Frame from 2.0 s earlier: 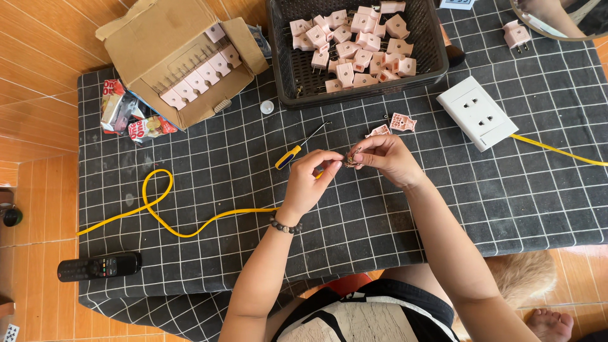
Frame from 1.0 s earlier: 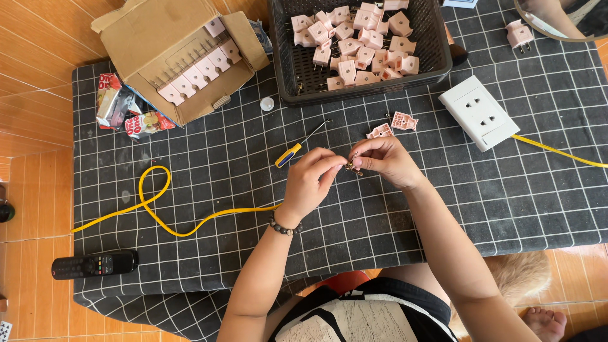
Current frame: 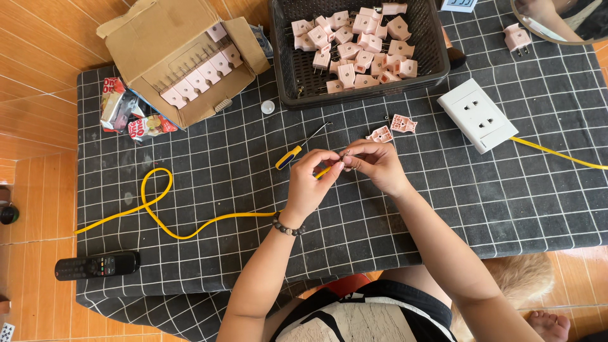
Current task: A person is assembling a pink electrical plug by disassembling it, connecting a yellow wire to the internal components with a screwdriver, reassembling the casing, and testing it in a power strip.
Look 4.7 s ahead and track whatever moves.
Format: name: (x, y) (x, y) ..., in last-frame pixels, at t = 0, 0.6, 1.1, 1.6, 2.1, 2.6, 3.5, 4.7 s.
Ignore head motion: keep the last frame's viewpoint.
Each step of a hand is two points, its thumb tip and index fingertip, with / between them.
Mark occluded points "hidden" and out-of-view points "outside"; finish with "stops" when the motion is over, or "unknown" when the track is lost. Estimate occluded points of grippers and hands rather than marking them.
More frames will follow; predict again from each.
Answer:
left hand: (344, 164)/(341, 157) (344, 167)/(341, 159) (342, 166)/(339, 159) (341, 165)/(339, 160) (339, 165)/(341, 162) (342, 168)/(346, 166) (336, 163)/(332, 154) (295, 151)/(299, 140)
right hand: (343, 160)/(342, 156) (346, 154)/(344, 154) (345, 155)/(344, 153) (345, 156)/(344, 153) (344, 156)/(342, 154) (343, 156)/(341, 155) (348, 154)/(348, 150) (353, 143)/(353, 140)

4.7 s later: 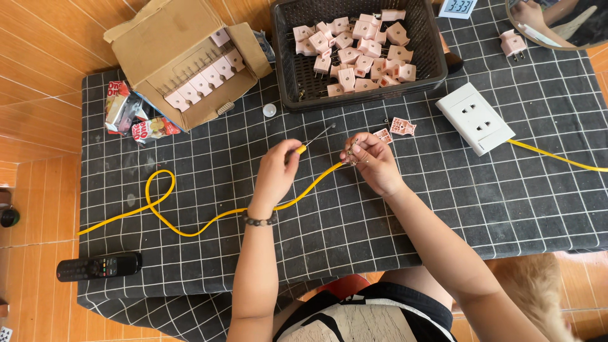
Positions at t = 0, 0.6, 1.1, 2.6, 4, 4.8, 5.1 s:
yellow and blue screwdriver: (301, 149) (300, 159) (303, 159) (304, 158) (304, 159) (284, 152) (284, 152)
metal plug pins: (351, 155) (354, 152) (353, 152) (354, 152) (357, 152) (357, 139) (360, 140)
left hand: (297, 153)/(300, 142) (300, 162)/(301, 156) (304, 160)/(305, 157) (304, 156)/(303, 154) (306, 163)/(307, 158) (338, 167)/(340, 156) (338, 166)/(342, 157)
right hand: (353, 145)/(353, 142) (357, 142)/(358, 140) (353, 146)/(355, 142) (357, 143)/(359, 140) (356, 141)/(357, 139) (390, 122)/(392, 117) (399, 133)/(405, 115)

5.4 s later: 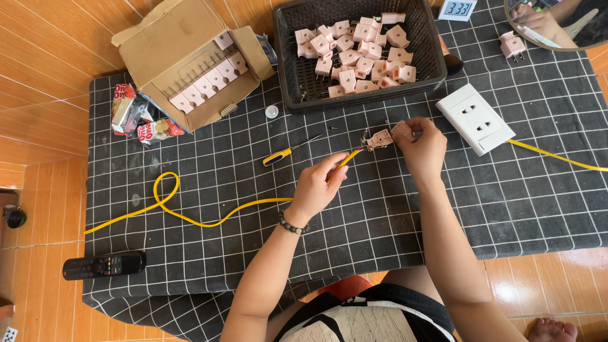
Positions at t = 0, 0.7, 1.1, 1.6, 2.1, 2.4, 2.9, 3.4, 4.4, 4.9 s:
yellow cable: (225, 219) (226, 223) (227, 224) (227, 225) (226, 228) (219, 232) stops
pink plug casing half: (402, 131) (364, 139) (359, 140) (362, 141) (361, 142) (351, 150) stops
metal plug pins: (366, 143) (355, 138) (356, 140) (359, 139) (362, 138) (349, 150) stops
left hand: (343, 168)/(349, 155) (349, 174)/(358, 152) (351, 174)/(360, 152) (354, 175)/(362, 155) (349, 169)/(347, 152) (344, 162)/(346, 158) (343, 161)/(350, 158) (347, 160)/(353, 159) (349, 162)/(356, 161) (345, 160)/(354, 165)
right hand: (398, 134)/(407, 124) (360, 141)/(356, 128) (361, 156)/(351, 129) (362, 141)/(353, 131) (365, 139)/(354, 134) (351, 149)/(339, 142) (349, 153)/(338, 140) (356, 149)/(345, 140) stops

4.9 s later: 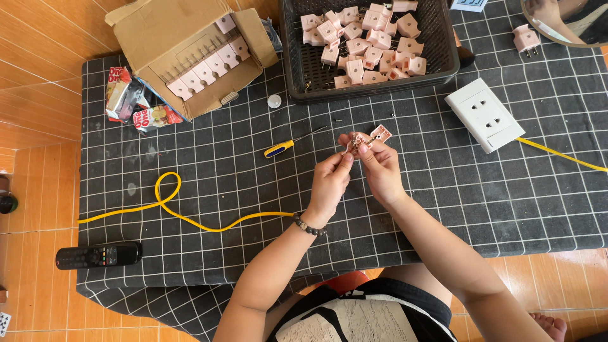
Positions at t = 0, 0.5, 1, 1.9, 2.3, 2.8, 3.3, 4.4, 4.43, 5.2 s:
pink plug casing half: (356, 143) (358, 142) (359, 142) (343, 160) (335, 178) (332, 185) (333, 184) (340, 175) stops
metal plug pins: (357, 143) (356, 142) (354, 140) (346, 158) (336, 174) (335, 178) (336, 176) (340, 166) (340, 166) (340, 172)
left hand: (349, 154)/(359, 159) (347, 154)/(358, 159) (348, 154)/(358, 162) (332, 157)/(341, 144) (334, 165)/(337, 167) (333, 169)/(336, 174) (332, 169)/(335, 174) (334, 173)/(337, 169) (334, 174)/(337, 169) (333, 174)/(334, 176)
right hand: (359, 145)/(351, 131) (360, 143)/(348, 133) (357, 145)/(346, 135) (334, 163)/(326, 165) (331, 185)/(325, 191) (331, 189)/(326, 197) (333, 185)/(327, 195) (335, 175)/(330, 184) (335, 175)/(330, 184) (331, 186)/(330, 195)

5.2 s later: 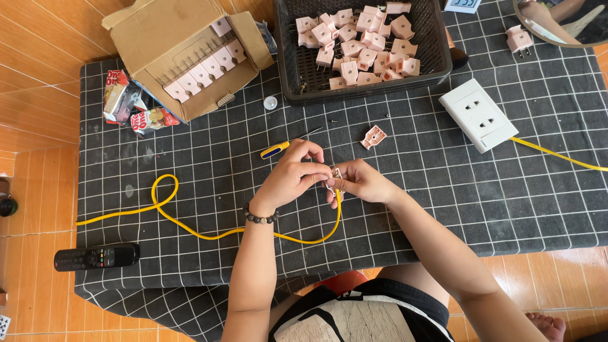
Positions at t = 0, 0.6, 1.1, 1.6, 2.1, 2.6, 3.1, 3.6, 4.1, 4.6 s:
pink plug casing half: (334, 179) (336, 177) (338, 170) (336, 171) (336, 171) (340, 162) stops
metal plug pins: (335, 171) (333, 173) (339, 166) (339, 163) stops
left hand: (328, 173)/(329, 175) (328, 177)/(333, 168) (336, 168)/(343, 158) (337, 161)/(338, 160) (335, 161)/(336, 162) (322, 148)/(336, 143) (331, 161)/(335, 150) (328, 166)/(332, 157) stops
right hand: (326, 185)/(326, 194) (327, 182)/(333, 189) (330, 178)/(335, 183) (327, 177)/(331, 185) (326, 177)/(331, 185) (333, 165)/(328, 169) (333, 166)/(329, 173) (327, 172)/(327, 178) (329, 172)/(330, 180) (330, 168)/(333, 177)

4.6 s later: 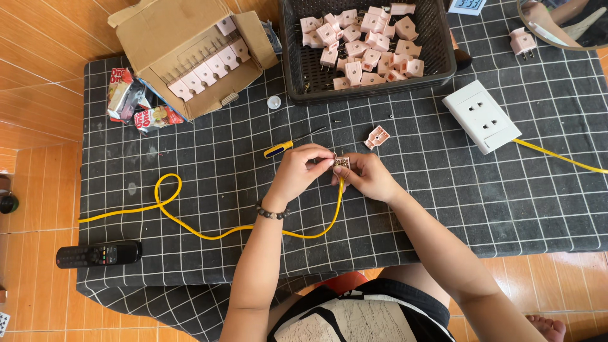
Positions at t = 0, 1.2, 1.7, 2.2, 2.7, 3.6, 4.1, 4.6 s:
pink plug casing half: (341, 164) (342, 166) (343, 165) (344, 164) (344, 162) (331, 160) (340, 155) (351, 149)
pink plug casing half: (377, 137) (377, 137) (377, 137) (377, 137) (377, 137) (368, 132) (363, 129) (305, 180)
metal plug pins: (341, 161) (341, 162) (343, 161) (343, 160) (343, 159) (332, 154) (341, 149) (352, 142)
left hand: (330, 163)/(334, 158) (332, 164)/(335, 158) (335, 162)/(341, 139) (329, 158)/(344, 143) (333, 157)/(342, 140) (388, 137)/(387, 141) (356, 134)/(368, 116) (312, 193)/(308, 167)
right hand: (333, 168)/(336, 177) (333, 170)/(334, 176) (335, 168)/(335, 176) (336, 166)/(335, 173) (336, 166)/(333, 172) (340, 166)/(335, 162) (335, 163)/(335, 172) (345, 149)/(340, 156)

